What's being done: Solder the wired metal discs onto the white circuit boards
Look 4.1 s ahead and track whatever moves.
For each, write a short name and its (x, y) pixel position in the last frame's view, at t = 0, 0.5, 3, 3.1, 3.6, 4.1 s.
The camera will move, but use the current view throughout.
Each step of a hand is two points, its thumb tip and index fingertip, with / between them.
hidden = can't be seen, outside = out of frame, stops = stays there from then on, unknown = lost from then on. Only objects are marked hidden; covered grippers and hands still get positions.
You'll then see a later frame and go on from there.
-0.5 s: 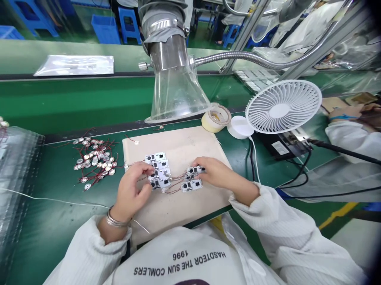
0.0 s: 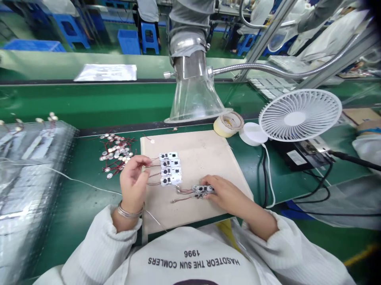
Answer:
bunch of wired white circuit boards: (203, 191) (130, 208) hidden hidden hidden hidden
bunch of wired white circuit boards: (170, 169) (170, 169) (164, 185) (163, 187) (165, 199) (163, 203)
left hand: (148, 171)/(151, 163) (125, 193)/(134, 196) unknown
right hand: (209, 194)/(205, 188) (142, 207)/(138, 196) (171, 185)/(166, 182) (171, 188)/(165, 186) (175, 193)/(168, 192) (177, 199)/(167, 194)

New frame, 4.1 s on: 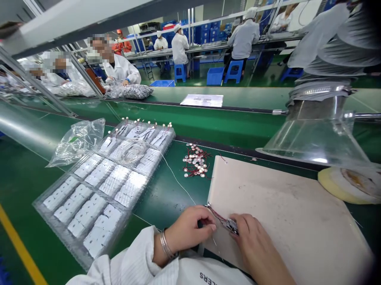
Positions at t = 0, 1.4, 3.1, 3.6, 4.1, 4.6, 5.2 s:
bunch of wired white circuit boards: (231, 226) (116, 142) hidden hidden hidden hidden hidden
white circuit board: hidden hidden hidden hidden (92, 170) (237, 199) (253, 196)
left hand: (214, 229)/(218, 231) (122, 141)/(119, 140) (90, 181)/(110, 164) (93, 179)/(107, 166) (94, 173)/(92, 169) (250, 204)/(239, 197) (266, 200)/(252, 190)

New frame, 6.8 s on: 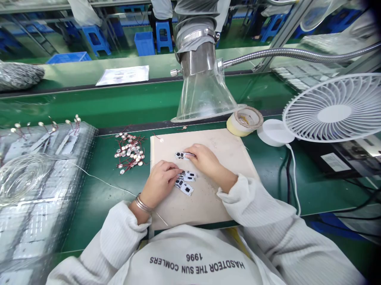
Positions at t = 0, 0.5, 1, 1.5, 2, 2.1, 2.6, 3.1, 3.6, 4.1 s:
white circuit board: (188, 176) (185, 178) (185, 178) (184, 175) (185, 172) (186, 172) (182, 172) (184, 168) stops
white circuit board: (185, 187) (185, 187) (185, 187) (185, 187) (185, 187) (185, 187) (184, 184) (188, 179) stops
left hand: (178, 174)/(184, 172) (177, 177)/(176, 172) (174, 176)/(175, 172) (177, 157)/(181, 154) (175, 161)/(178, 159) (177, 172)/(179, 168) (177, 192)/(179, 187) (181, 184)/(182, 178) (161, 194)/(163, 189) outside
right hand: (187, 154)/(184, 154) (187, 165)/(186, 169) (185, 165)/(184, 160) (186, 164)/(184, 164) (187, 177)/(188, 171) (188, 176)/(189, 171) (185, 174)/(186, 170) (193, 180)/(192, 174) (180, 181)/(179, 157) (191, 172)/(186, 163)

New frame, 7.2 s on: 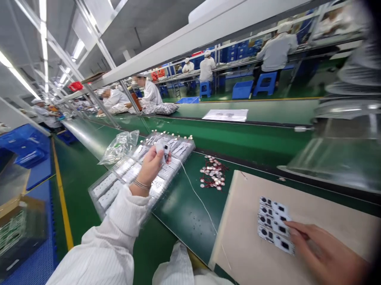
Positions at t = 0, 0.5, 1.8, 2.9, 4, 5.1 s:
white circuit board: (162, 149) (312, 227) (341, 254) (325, 245) (339, 250) (334, 220)
left hand: (163, 149)/(165, 152) (309, 217)/(308, 218) (288, 214)/(291, 218) (300, 228)/(299, 228) (313, 247)/(310, 232) (310, 257)/(305, 246)
right hand: (292, 232)/(287, 226) (297, 241)/(307, 221) (355, 265)/(316, 243) (335, 259)/(322, 239) (338, 278)/(323, 249) (348, 249)/(329, 236)

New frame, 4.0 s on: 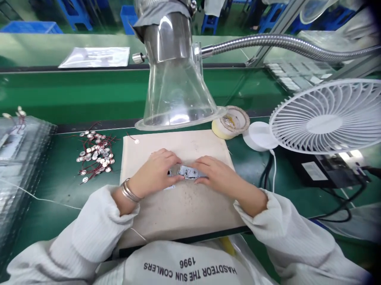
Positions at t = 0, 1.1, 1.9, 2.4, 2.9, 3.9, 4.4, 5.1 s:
white circuit board: (189, 172) (187, 152) (187, 152) (187, 152) (187, 152) (182, 159) (186, 158) (185, 157)
white circuit board: hidden (192, 161) (184, 162) (186, 160) (186, 160) (183, 167) (187, 167) (187, 167)
white circuit board: hidden hidden hidden (190, 180) (185, 170) (184, 174) (188, 175) (189, 176)
white circuit board: hidden (188, 175) (188, 175) (188, 175) (188, 175) (188, 185) (189, 188) (191, 188)
left hand: (182, 176)/(181, 166) (182, 183)/(180, 177) (183, 183)/(179, 180) (183, 186)/(176, 178) (181, 186)/(176, 180) (176, 192)/(175, 163) (180, 200)/(182, 175) (191, 211)/(196, 189)
right hand: (195, 183)/(189, 170) (196, 164)/(189, 161) (191, 165)/(188, 168) (197, 183)/(196, 181) (191, 171)/(189, 170) (181, 189)/(179, 162) (194, 187)/(196, 182) (190, 158)/(188, 155)

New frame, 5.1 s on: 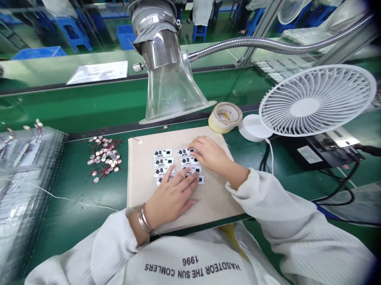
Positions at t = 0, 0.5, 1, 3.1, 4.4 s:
solder wire: (77, 202) (77, 202) (73, 216) (67, 216) (75, 189)
black soldering iron: (370, 150) hidden hidden (306, 198) (164, 143)
left hand: (196, 200)/(199, 180) (160, 204)/(160, 202) (128, 216)/(126, 219) (128, 193)/(133, 191) (128, 177)/(129, 177)
right hand: (191, 153)/(189, 150) (194, 167)/(192, 162) (157, 238)/(150, 215) (266, 184)/(275, 178) (172, 149)/(171, 147)

